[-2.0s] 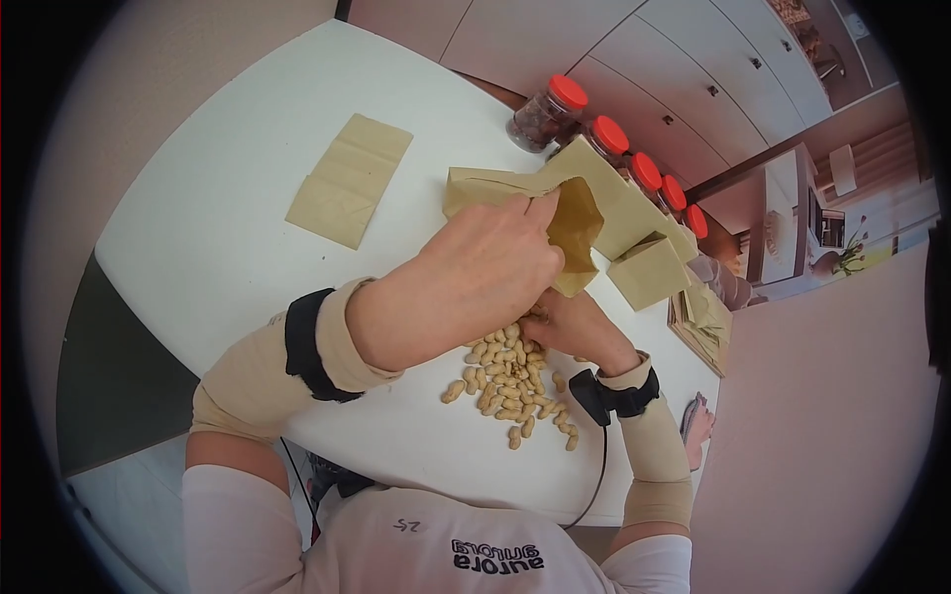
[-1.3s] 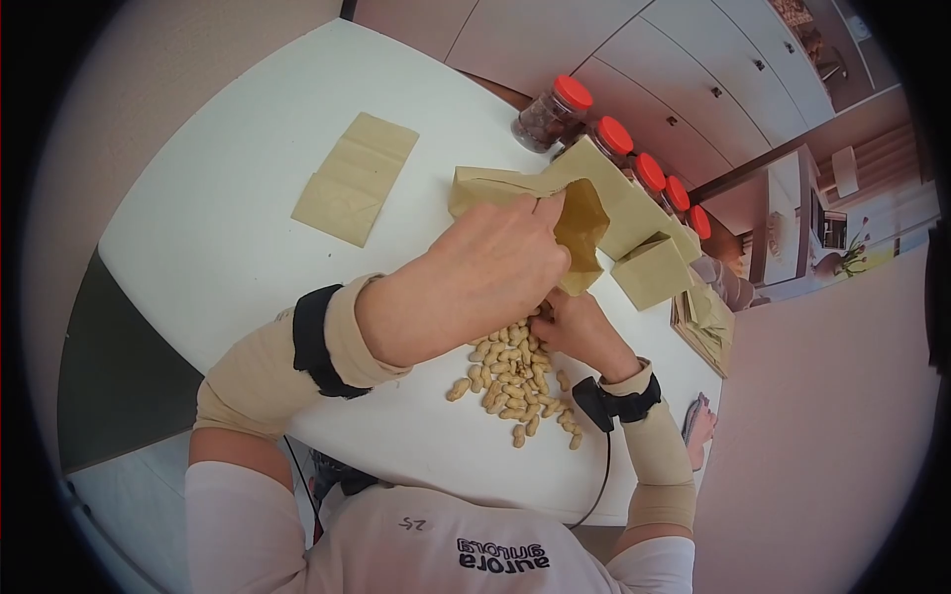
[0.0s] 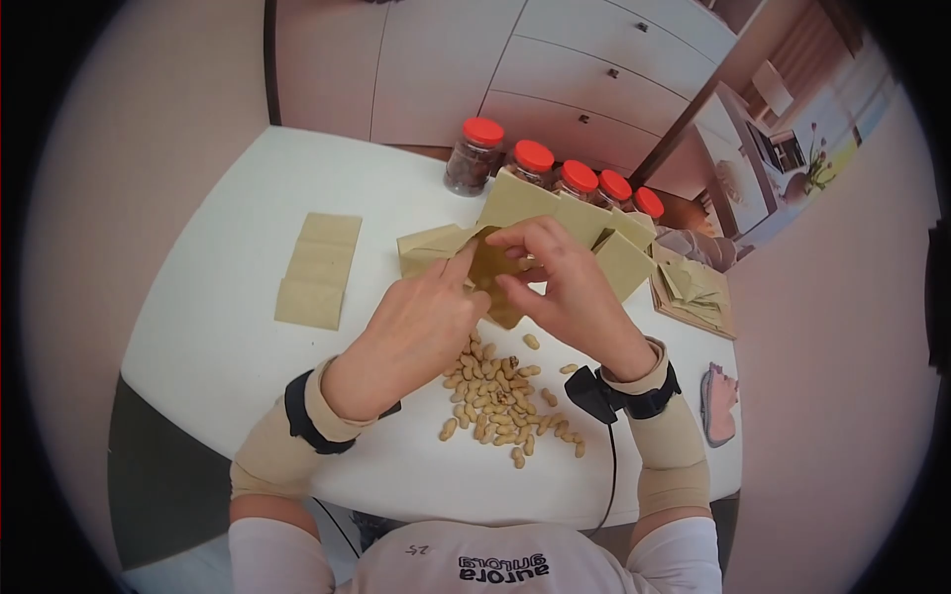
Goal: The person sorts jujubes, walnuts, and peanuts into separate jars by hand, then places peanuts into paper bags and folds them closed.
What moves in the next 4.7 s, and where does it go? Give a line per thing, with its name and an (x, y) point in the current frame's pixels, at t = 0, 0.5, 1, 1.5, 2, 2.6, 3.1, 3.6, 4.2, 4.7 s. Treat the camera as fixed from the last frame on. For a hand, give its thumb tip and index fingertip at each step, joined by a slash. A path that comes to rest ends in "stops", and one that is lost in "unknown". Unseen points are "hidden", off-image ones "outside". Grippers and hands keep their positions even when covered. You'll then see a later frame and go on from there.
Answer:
brown paper bag: (473, 264) (490, 275) (495, 280) (494, 279) (495, 280) (493, 279) (492, 277) (494, 276) (478, 255) (487, 270)
handful of peanuts: hidden hidden hidden hidden (513, 370) (514, 366) (514, 366) (520, 365) (500, 265) hidden
right hand: (511, 276)/(500, 245) (568, 382)/(567, 331) (548, 346)/(532, 315) (538, 343)/(516, 322) (518, 398)/(504, 356) (522, 380)/(514, 365) (524, 377)/(515, 366) (530, 377)/(518, 368) (505, 277)/(494, 254) (557, 336)/(536, 302)

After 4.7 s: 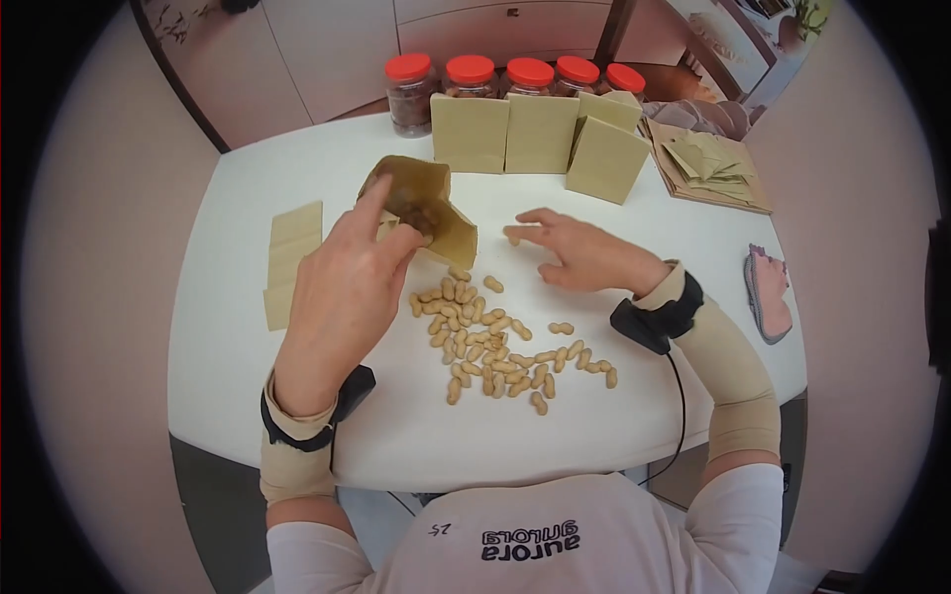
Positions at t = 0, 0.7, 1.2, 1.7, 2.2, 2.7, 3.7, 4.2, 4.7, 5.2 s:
brown paper bag: (419, 212) (418, 213) (413, 218) (409, 219) (407, 218) (393, 208) (377, 180) (371, 179) (391, 219) (409, 221)
handful of peanuts: hidden (594, 363) (573, 349) (563, 346) (568, 341) (430, 225) hidden hidden hidden hidden
left hand: (401, 253)/(403, 245) (395, 258)/(401, 250) (397, 256)/(399, 248) (395, 256)/(401, 250) (399, 255)/(400, 250) (388, 262)/(398, 251) (380, 221)/(328, 153) (337, 171)/(336, 168) (317, 168)/(332, 155) (395, 210)/(397, 200)
right hand: (549, 256)/(513, 225) (616, 393)/(599, 342) (578, 368)/(571, 330) (567, 359)/(557, 338) (577, 349)/(563, 334) (458, 235)/(439, 214) (400, 211)/(400, 157) (408, 142)/(395, 134) (444, 190)/(414, 180) (421, 213)/(424, 215)

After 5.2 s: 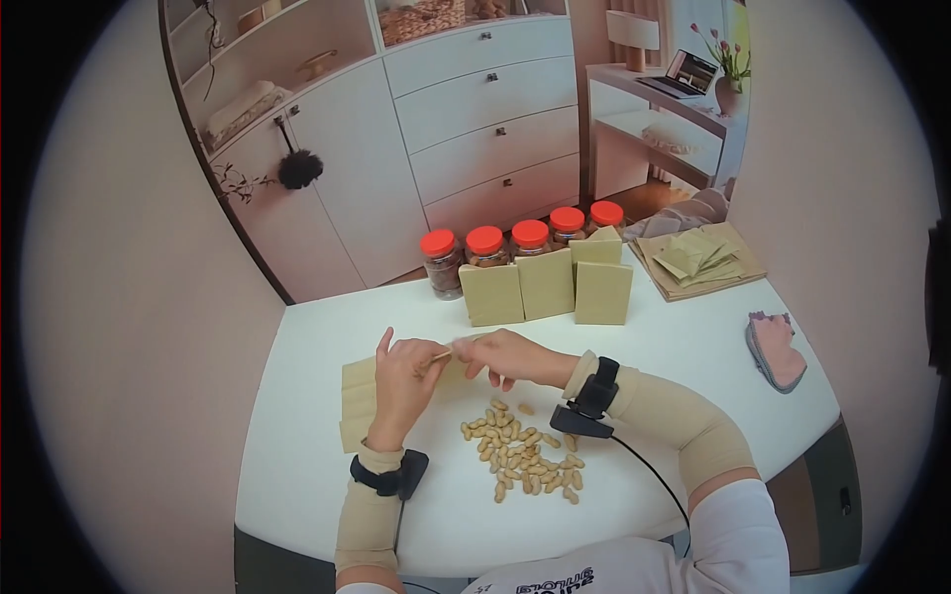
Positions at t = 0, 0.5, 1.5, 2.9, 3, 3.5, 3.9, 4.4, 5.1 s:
brown paper bag: (453, 368) (533, 334) (548, 313) (549, 301) stops
brown paper bag: (358, 401) (358, 401) (365, 402) (495, 345) (499, 344) (530, 324) (511, 327) (526, 329) (514, 353)
left hand: (443, 360)/(443, 353) (468, 374)/(467, 359) (385, 440)/(354, 422) (416, 376)/(430, 355) (423, 379)/(437, 357) (437, 349)/(456, 329) (422, 354)/(439, 331) (444, 354)/(463, 336) (369, 369)/(382, 363)
right hand: (461, 362)/(464, 363) (535, 311)/(539, 313) (568, 326)/(562, 302) (567, 340)/(555, 304) (570, 333)/(557, 304) (606, 297)/(604, 263) (591, 308)/(590, 286) (576, 330)/(584, 320) (573, 375)/(550, 346)

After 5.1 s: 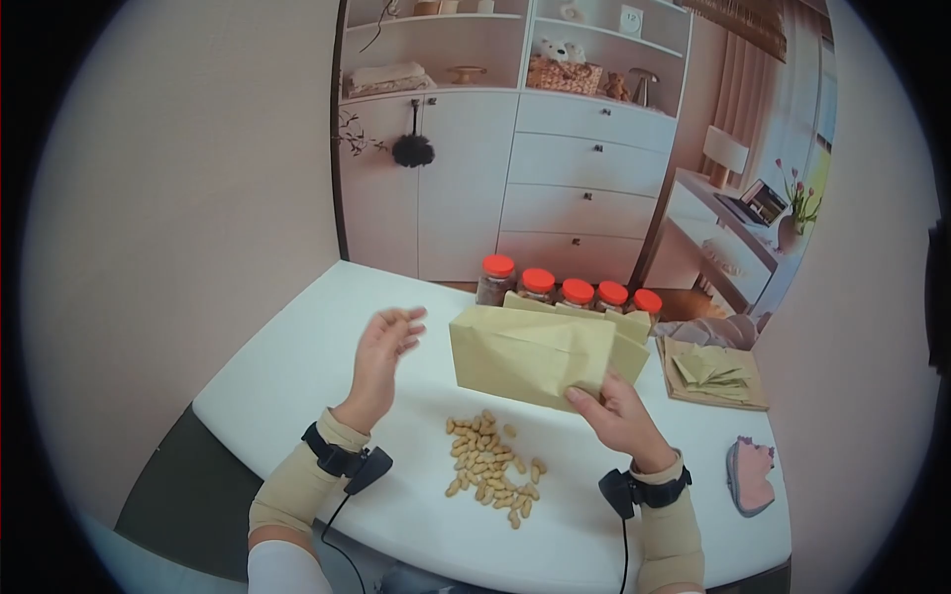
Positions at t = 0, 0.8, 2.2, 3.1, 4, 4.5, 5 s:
brown paper bag: (532, 356) (466, 373) (497, 359) (492, 360) (480, 343) stops
left hand: (407, 322)/(419, 323) (422, 399)/(422, 395) (463, 386)/(462, 384) (458, 384)/(457, 382) (449, 372)/(450, 370) stops
right hand: (570, 395)/(561, 368) (475, 422)/(472, 407) (513, 474)/(510, 453) (526, 457)/(522, 447) (539, 460)/(534, 415) (505, 491)/(503, 450) (484, 491)/(470, 428)

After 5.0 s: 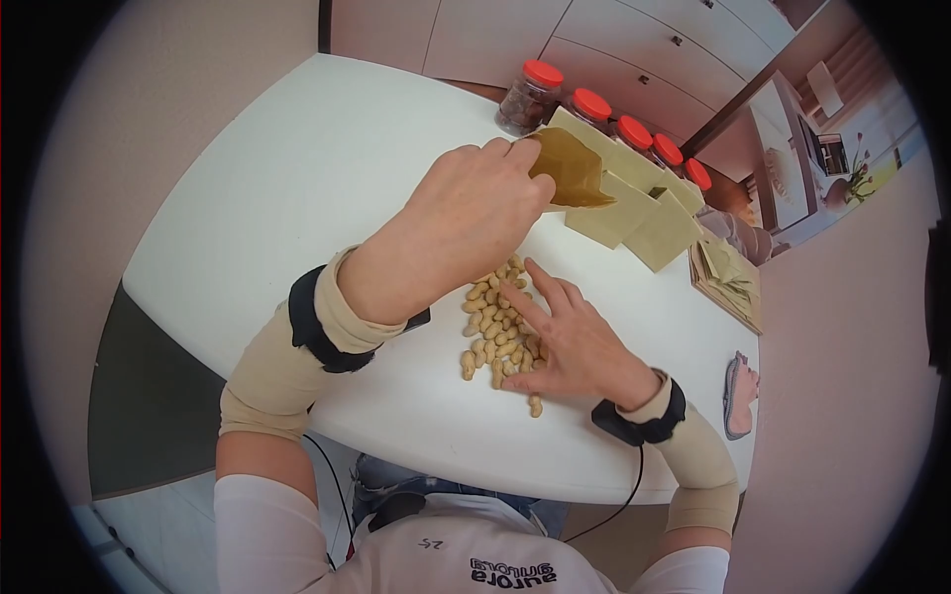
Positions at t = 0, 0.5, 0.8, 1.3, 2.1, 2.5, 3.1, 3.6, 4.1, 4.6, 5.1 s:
handful of peanuts: hidden (515, 302) (517, 300) (527, 297) (605, 177) hidden hidden hidden hidden hidden hidden
handful of peanuts: hidden hidden hidden hidden hidden (541, 350) (540, 346) (529, 334) (542, 327) (610, 168) hidden
right hand: (514, 374)/(507, 285) (513, 321)/(499, 286) (520, 314)/(503, 293) (531, 310)/(520, 294) (605, 191)/(601, 171) (614, 224)/(620, 198) (537, 398)/(533, 317) (522, 351)/(512, 324) (534, 337)/(526, 328) (582, 185)/(577, 159) (578, 421)/(568, 350)

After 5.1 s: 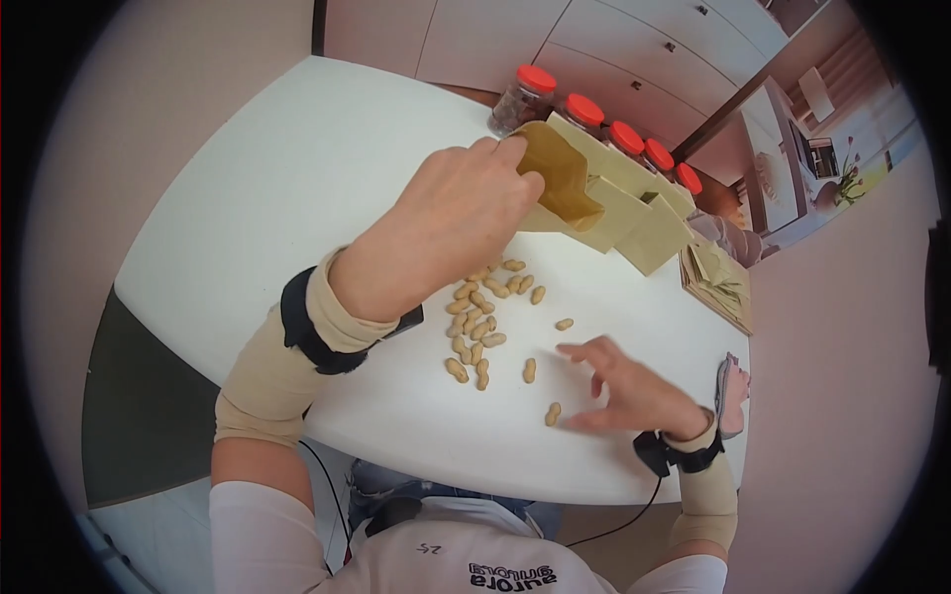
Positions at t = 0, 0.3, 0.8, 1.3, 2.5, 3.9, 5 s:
handful of peanuts: hidden (527, 374) (548, 361) hidden hidden hidden hidden
handful of peanuts: hidden hidden hidden hidden hidden (480, 302) (503, 290)
right hand: (574, 424)/(562, 354) (531, 392)/(514, 361) (544, 372)/(535, 359) (623, 253)/(624, 220) (524, 301)/(515, 288) (481, 336)/(463, 256) (503, 311)/(489, 277)

